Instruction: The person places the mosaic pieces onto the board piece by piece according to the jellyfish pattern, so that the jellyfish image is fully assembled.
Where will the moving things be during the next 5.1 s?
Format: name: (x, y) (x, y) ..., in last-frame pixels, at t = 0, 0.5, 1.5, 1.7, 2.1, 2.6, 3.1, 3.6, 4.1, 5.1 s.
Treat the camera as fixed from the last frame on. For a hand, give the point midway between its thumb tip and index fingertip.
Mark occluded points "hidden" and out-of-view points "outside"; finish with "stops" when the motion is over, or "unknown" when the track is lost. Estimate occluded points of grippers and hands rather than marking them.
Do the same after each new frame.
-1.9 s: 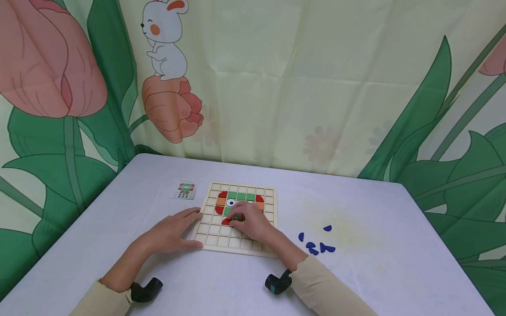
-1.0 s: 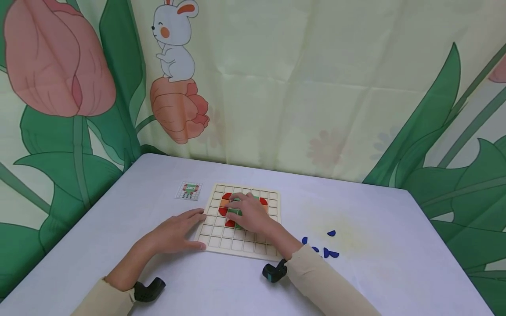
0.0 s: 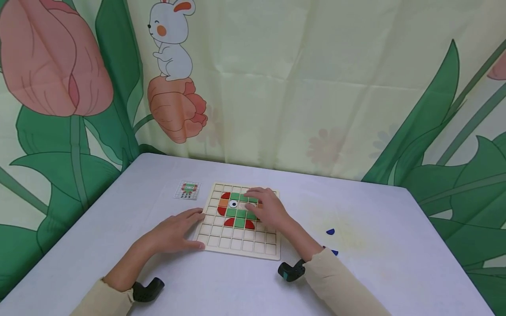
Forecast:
blue half-circle mosaic piece: (330, 232) (330, 232) (330, 232) (331, 230) (332, 231) (323, 231) (321, 231) (316, 229) (294, 229) (256, 234)
right hand: (246, 201) (279, 207) (332, 227) (336, 231) (335, 233) (327, 230) (323, 232) (317, 231) (294, 231) (255, 236)

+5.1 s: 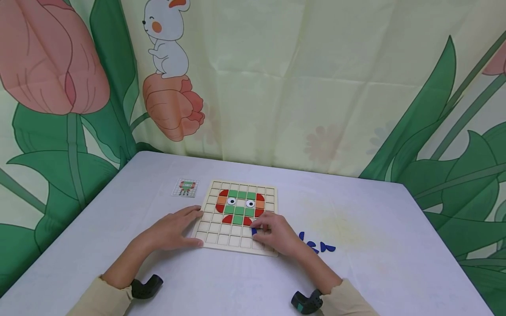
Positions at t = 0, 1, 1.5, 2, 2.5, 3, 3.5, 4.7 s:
right hand: (253, 233) (250, 232) (249, 231) (256, 231) (283, 232) (308, 233) (301, 236) (293, 240)

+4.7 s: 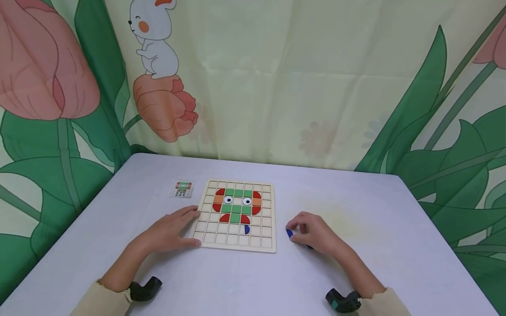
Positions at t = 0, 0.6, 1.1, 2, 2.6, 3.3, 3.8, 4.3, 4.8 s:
blue half-circle mosaic piece: (289, 233) (283, 234) (282, 234) (257, 237) (246, 239) stops
right hand: (291, 236) (283, 237) (281, 238) (257, 240) (246, 243) (246, 242) (256, 230) (293, 226) (319, 229)

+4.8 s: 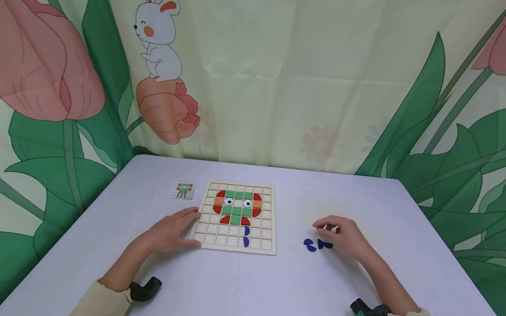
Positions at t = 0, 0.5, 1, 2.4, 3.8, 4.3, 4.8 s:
blue half-circle mosaic piece: (327, 245) (326, 244) (323, 242) (303, 231) (243, 231) (235, 229) (235, 230)
right hand: (318, 230) (327, 243) (325, 243) (305, 235) (242, 235) (234, 233) (235, 230)

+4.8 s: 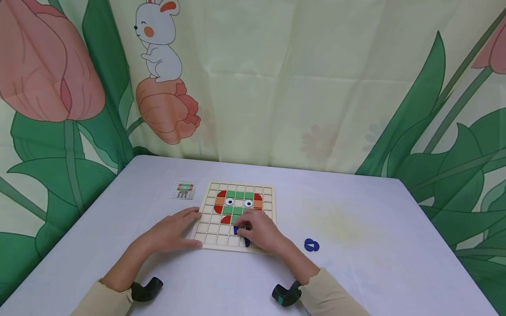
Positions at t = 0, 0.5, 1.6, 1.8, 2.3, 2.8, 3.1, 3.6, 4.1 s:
blue half-circle mosaic piece: (316, 246) (316, 246) (315, 243) (315, 243) (313, 242) (311, 239) (306, 236) (286, 237) (269, 235)
right hand: (236, 230) (246, 226) (317, 243) (317, 246) (315, 246) (313, 243) (307, 240) (288, 241) (269, 239)

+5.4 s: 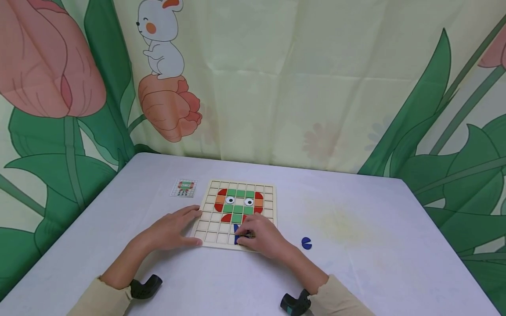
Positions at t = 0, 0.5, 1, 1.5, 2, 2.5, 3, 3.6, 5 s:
right hand: (238, 240) (236, 240) (241, 237) (273, 233) (302, 239) (302, 246) (304, 239) (307, 240) (298, 243)

